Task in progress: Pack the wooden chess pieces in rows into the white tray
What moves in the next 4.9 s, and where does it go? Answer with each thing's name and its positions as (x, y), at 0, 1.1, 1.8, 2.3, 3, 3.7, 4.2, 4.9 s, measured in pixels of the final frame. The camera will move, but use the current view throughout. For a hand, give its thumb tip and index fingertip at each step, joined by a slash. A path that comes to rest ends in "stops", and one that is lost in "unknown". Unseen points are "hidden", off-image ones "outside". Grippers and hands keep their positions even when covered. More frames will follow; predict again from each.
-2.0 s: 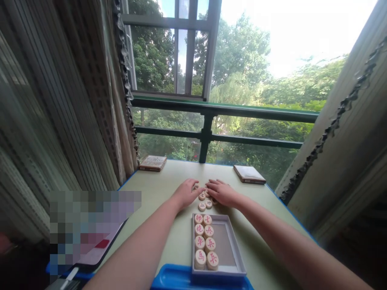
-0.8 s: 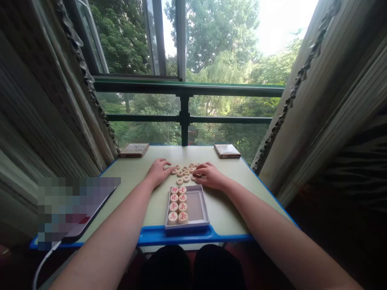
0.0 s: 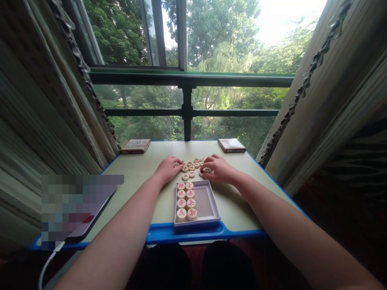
left hand: (184, 165)/(183, 165) (178, 165)/(184, 164) (176, 164)/(182, 163) (175, 163)/(183, 158) (187, 165)/(190, 162) (183, 165)/(190, 163) (180, 166)/(189, 162) (189, 161)/(190, 153)
right hand: (203, 174)/(200, 171) (206, 174)/(202, 170) (205, 173)/(201, 170) (207, 172)/(202, 168) (216, 161)/(213, 158) (198, 166)/(195, 166) (196, 165)/(194, 160) (198, 159)/(198, 157)

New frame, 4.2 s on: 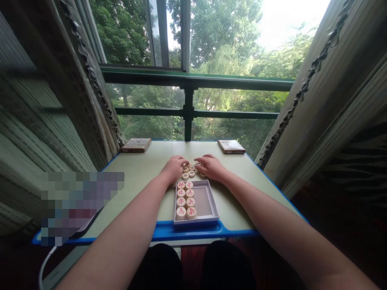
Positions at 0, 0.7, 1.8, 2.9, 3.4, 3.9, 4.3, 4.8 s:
round wooden chess piece: hidden hidden (194, 155) (200, 165) (203, 191) (203, 191) (205, 186) (204, 188)
left hand: (180, 166)/(189, 162) (189, 161)/(191, 154) (195, 154)/(194, 157) (194, 167)/(198, 166) (191, 166)/(195, 165) (194, 164)/(196, 169) (196, 165)/(197, 170) (190, 161)/(192, 164)
right hand: (196, 166)/(194, 160) (198, 159)/(198, 157) (198, 162)/(196, 153) (199, 170)/(197, 165) (206, 195)/(202, 190) (205, 193)/(201, 191) (206, 189)/(204, 187) (202, 185)/(203, 184)

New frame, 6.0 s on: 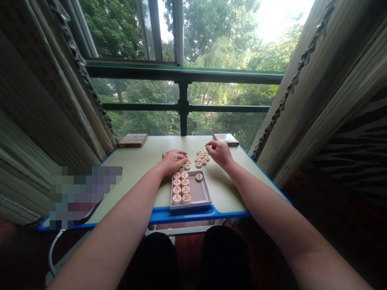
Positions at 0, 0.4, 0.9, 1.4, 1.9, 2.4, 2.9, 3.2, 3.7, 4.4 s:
round wooden chess piece: hidden (182, 153) (192, 158) (196, 161) (199, 184) stops
left hand: (187, 159)/(188, 163) (186, 153)/(184, 152) (192, 160)/(191, 151) (191, 155)/(191, 153) (190, 152)/(190, 154) (192, 158)/(191, 158) (188, 155)/(187, 156) (186, 154)/(185, 155) (186, 156)/(188, 159) (180, 159)/(184, 154)
right hand: (207, 146)/(205, 147) (202, 151)/(199, 151) (193, 159)/(191, 155) (195, 166)/(194, 162) (202, 187)/(197, 182) (199, 188)/(196, 183) (203, 187)/(199, 184) (202, 187)/(199, 182) (202, 186)/(198, 180) (206, 155)/(204, 150)

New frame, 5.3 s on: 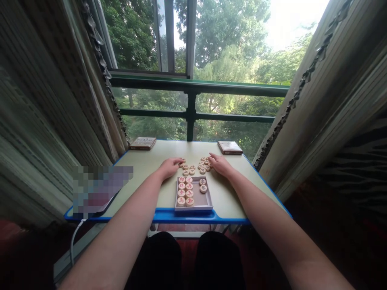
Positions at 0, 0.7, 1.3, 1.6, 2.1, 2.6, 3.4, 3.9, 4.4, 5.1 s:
left hand: (178, 167)/(184, 162) (183, 163)/(182, 154) (186, 165)/(185, 159) (186, 165)/(186, 160) (188, 169)/(185, 166) (185, 167)/(187, 162) (188, 167)/(187, 161) (191, 169)/(192, 166) (189, 164)/(190, 164) (179, 163)/(185, 158)
right hand: (209, 157)/(209, 153) (208, 169)/(207, 167) (203, 171)/(201, 170) (205, 167)/(201, 165) (202, 174)/(200, 172) (206, 168)/(201, 167) (217, 163)/(212, 159) (211, 164)/(203, 163) (208, 171)/(202, 168) (209, 170)/(208, 167)

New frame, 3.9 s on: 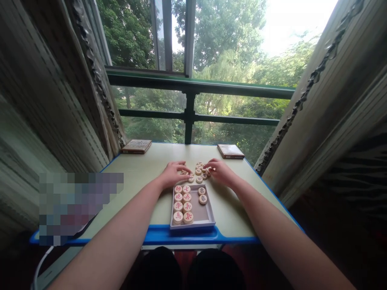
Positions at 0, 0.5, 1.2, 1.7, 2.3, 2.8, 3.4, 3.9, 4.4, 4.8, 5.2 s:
round wooden chess piece: hidden hidden (204, 178) (204, 178) (204, 178) (204, 178) (204, 178) (203, 188) stops
left hand: (190, 177)/(190, 173) (187, 170)/(188, 170) (177, 169)/(183, 164) (175, 168)/(181, 163) (175, 170)/(182, 165) (175, 171)/(183, 165) (177, 170)/(184, 166) (178, 170)/(184, 167) (179, 170)/(184, 167) (180, 169)/(184, 167) (177, 169)/(182, 165)
right hand: (211, 170)/(203, 169) (208, 179)/(202, 175) (209, 177)/(208, 173) (210, 176)/(209, 173) (212, 167)/(206, 165) (214, 168)/(212, 164) (207, 182)/(201, 175) (207, 194)/(198, 189) (204, 194)/(198, 191) (204, 194)/(199, 190) (203, 176)/(201, 176)

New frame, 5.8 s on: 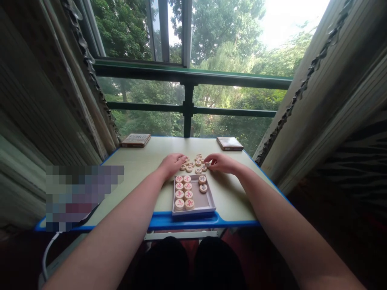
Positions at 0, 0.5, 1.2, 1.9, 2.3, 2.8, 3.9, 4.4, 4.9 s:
right hand: (209, 168)/(203, 164) (204, 162)/(199, 155) (211, 166)/(206, 163) (213, 164)/(210, 164) (198, 160)/(195, 156) (202, 158)/(201, 158) (214, 161)/(211, 159) (215, 170)/(213, 163) (213, 172)/(212, 168)

